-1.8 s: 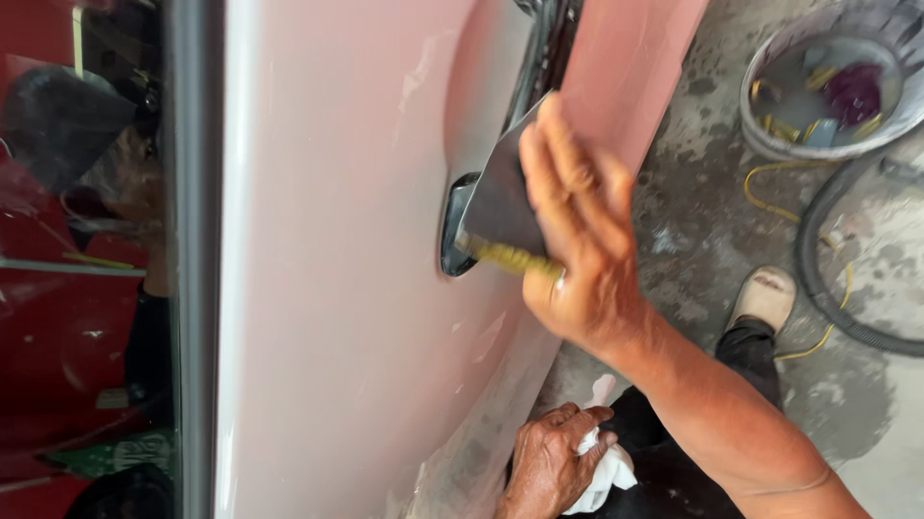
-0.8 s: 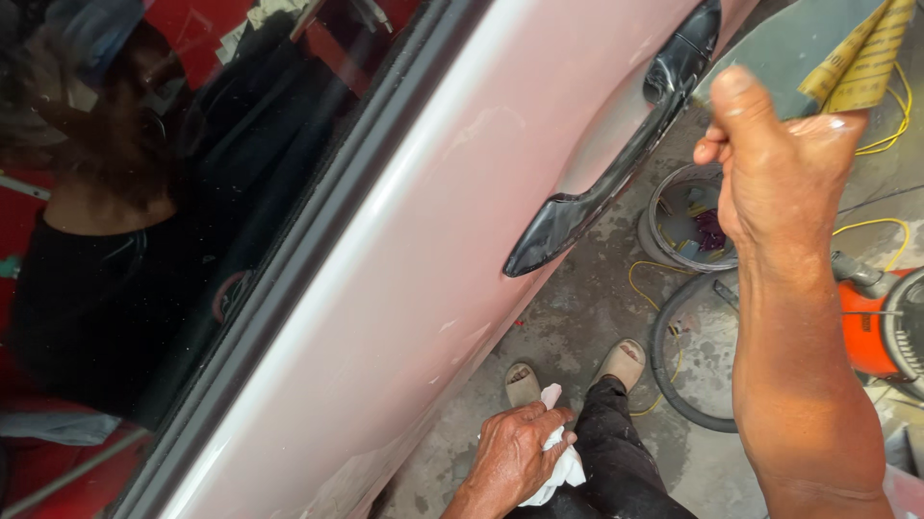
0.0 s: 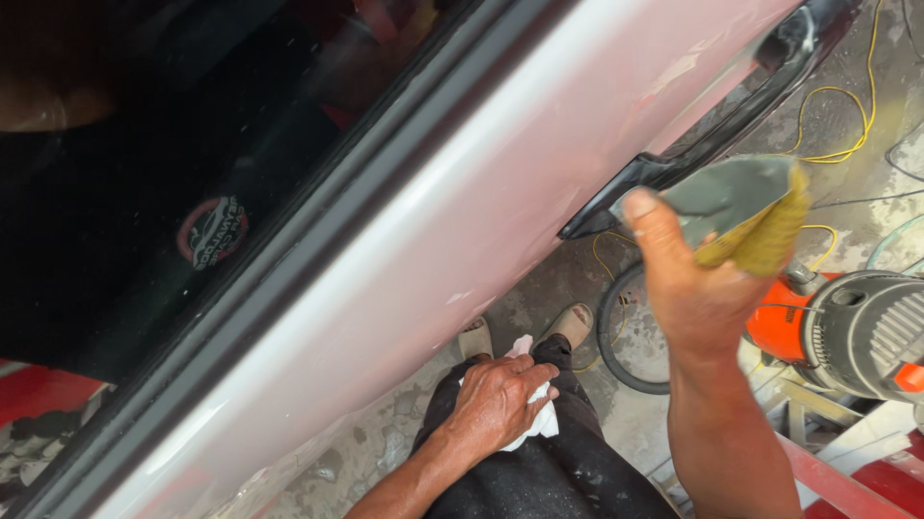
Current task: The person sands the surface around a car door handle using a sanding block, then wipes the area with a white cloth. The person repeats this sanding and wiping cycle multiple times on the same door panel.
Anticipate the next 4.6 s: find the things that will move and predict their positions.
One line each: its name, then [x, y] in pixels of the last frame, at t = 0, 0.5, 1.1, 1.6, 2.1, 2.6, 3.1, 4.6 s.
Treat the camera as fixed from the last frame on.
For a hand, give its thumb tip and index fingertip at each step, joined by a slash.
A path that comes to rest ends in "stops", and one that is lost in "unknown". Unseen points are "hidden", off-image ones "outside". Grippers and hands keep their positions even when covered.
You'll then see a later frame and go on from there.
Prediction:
grey sandpaper sheet with yellow backing: [729, 209] [777, 184] [679, 286] [660, 322] [674, 317] [726, 288] [754, 265] [795, 199]
white cloth: [536, 411] [524, 407] [518, 421] [502, 424] [499, 427] [498, 430] [506, 428] [553, 405]
left hand: [554, 397]/[553, 373] [544, 404]/[542, 379] [536, 414]/[535, 391] [518, 421]/[517, 398] [515, 420]/[514, 398] [510, 419]/[511, 396] [518, 419]/[519, 398] [566, 384]/[565, 365]
right hand: [652, 191]/[743, 163] [668, 192]/[754, 158] [613, 224]/[655, 240] [588, 257]/[629, 267] [605, 245]/[647, 257] [641, 228]/[655, 248] [642, 232]/[665, 253] [714, 171]/[762, 167]

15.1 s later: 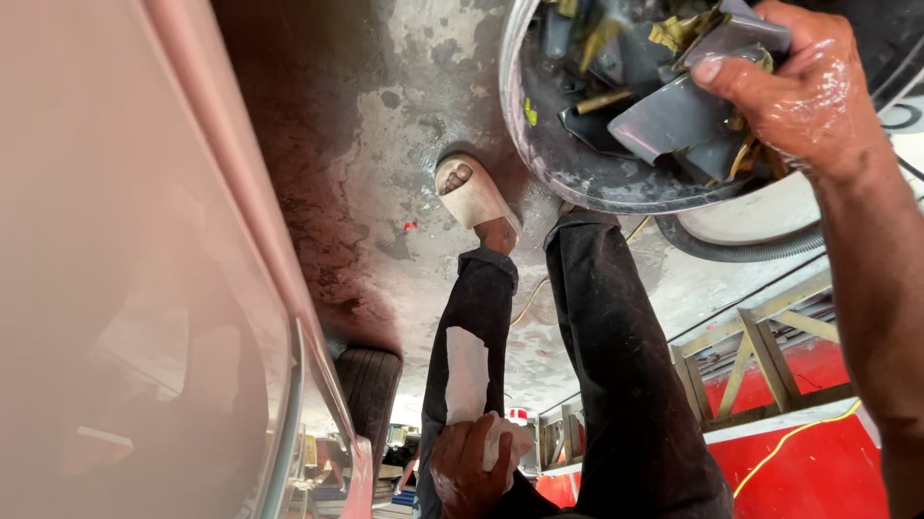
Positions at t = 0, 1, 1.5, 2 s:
white cloth: [474, 399] [478, 393] [493, 399] outside
grey sanding block: [693, 98] [698, 68] [839, 198] hidden
left hand: [506, 434]/[490, 416] [511, 424]/[495, 407] [525, 408]/[510, 398] outside/[438, 498]
right hand: outside outside/[669, 0] [770, 160]/[828, 122] outside

